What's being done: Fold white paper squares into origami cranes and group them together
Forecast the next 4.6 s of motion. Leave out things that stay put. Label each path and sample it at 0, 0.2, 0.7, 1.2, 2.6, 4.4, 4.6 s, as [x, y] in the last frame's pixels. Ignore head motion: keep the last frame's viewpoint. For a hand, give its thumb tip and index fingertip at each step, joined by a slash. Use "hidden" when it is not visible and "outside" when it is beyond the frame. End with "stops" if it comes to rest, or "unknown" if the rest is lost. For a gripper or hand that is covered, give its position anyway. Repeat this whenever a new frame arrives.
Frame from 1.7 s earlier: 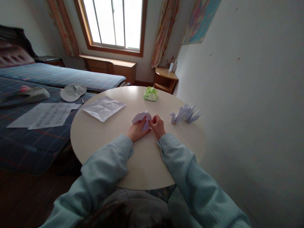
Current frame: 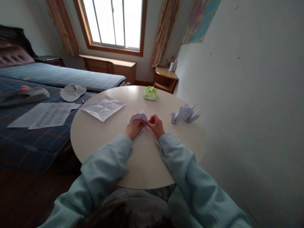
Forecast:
right hand: [144, 121]/[150, 122] [143, 122]/[149, 123] [141, 129]/[147, 126] [143, 130]/[147, 127] [145, 124]/[147, 123] [143, 126]/[142, 120] [144, 127]/[143, 120]

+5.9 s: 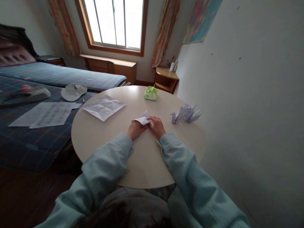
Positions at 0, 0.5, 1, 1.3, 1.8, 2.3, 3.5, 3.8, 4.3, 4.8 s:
partly folded white origami paper: [143, 120] [143, 120] [144, 120] [144, 120] [144, 121] [143, 123] [145, 126] [143, 128] stops
left hand: [146, 127]/[145, 121] [145, 125]/[144, 123] [144, 123]/[145, 122] [142, 125]/[144, 122] [141, 123]/[143, 122] [136, 122]/[139, 116] [148, 123]/[142, 122] [146, 121]/[144, 122] [147, 120]/[147, 121] [146, 119]/[147, 119]
right hand: [149, 123]/[146, 120] [149, 123]/[146, 122] [147, 122]/[146, 123] [147, 124]/[146, 122] [147, 124]/[145, 121] [151, 123]/[146, 121] [148, 122]/[147, 125] [145, 123]/[145, 125] stops

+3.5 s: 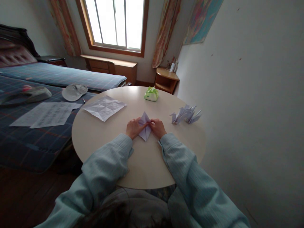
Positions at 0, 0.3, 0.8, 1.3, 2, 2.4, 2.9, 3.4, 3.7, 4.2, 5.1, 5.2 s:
left hand: [148, 123]/[142, 122] [146, 121]/[144, 122] [147, 120]/[147, 121] [146, 119]/[147, 120] [140, 123]/[139, 119] [139, 123]/[139, 121] [138, 123]/[138, 120] [139, 124]/[140, 119] [139, 124]/[139, 119] [140, 123]/[141, 122] [143, 125]/[147, 125] [144, 125]/[147, 125]

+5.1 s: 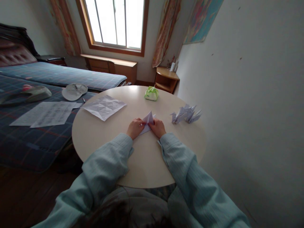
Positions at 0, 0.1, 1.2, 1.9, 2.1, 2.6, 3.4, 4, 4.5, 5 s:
partly folded white origami paper: [147, 122] [147, 122] [147, 123] [147, 124] [149, 124] [152, 122] [151, 122] [145, 127] stops
left hand: [143, 125]/[147, 124] [144, 124]/[147, 124] [146, 123]/[146, 126] [145, 123]/[147, 125] [144, 124]/[147, 125] [147, 131]/[151, 127] [150, 132]/[151, 127] [142, 125]/[142, 125] [143, 125]/[142, 127] [145, 122]/[143, 126]
right hand: [149, 123]/[149, 123] [149, 123]/[149, 124] [150, 124]/[148, 125] [149, 123]/[149, 123] [151, 123]/[151, 122] [155, 121]/[155, 121] [154, 122]/[154, 121] [146, 126]/[145, 126] stops

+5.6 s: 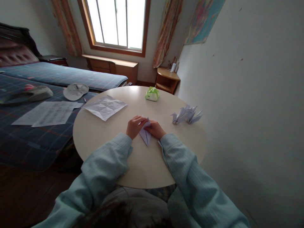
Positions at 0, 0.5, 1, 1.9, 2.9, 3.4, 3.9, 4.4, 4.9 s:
left hand: [147, 120]/[147, 122] [147, 120]/[147, 120] [141, 124]/[145, 120] [146, 125]/[145, 123] [144, 126]/[147, 127] [149, 132]/[149, 128] [149, 129]/[148, 128] [146, 125]/[147, 126] [143, 125]/[147, 125]
right hand: [145, 129]/[144, 129] [144, 128]/[143, 128] [149, 123]/[148, 120] [150, 123]/[149, 123] [149, 125]/[148, 124] [149, 125]/[148, 125] [150, 124]/[148, 124] [148, 124]/[148, 124] [147, 126]/[146, 125]

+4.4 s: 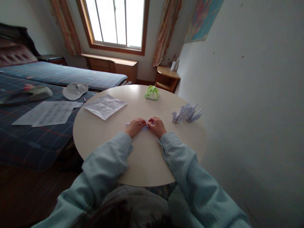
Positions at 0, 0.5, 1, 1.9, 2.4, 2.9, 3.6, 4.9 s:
left hand: [146, 124]/[147, 125] [143, 124]/[147, 124] [144, 124]/[144, 122] [143, 124]/[143, 123] [143, 124]/[144, 124] [143, 124]/[144, 124] [144, 124]/[144, 122] [140, 124]/[144, 124]

